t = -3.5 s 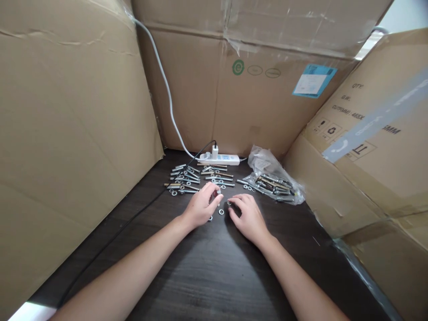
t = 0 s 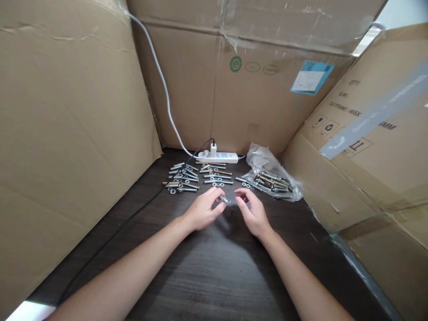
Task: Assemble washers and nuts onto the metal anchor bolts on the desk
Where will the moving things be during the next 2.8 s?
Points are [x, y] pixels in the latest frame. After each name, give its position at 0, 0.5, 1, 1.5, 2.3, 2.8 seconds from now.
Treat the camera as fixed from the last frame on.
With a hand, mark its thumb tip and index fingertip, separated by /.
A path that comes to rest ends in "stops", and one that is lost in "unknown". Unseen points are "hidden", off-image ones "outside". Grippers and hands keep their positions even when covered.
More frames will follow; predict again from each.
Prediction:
right hand: [237, 201]/[234, 195] [230, 205]/[228, 203] [228, 204]/[231, 206] [234, 199]/[232, 202] [233, 204]/[228, 204] [233, 206]/[226, 201]

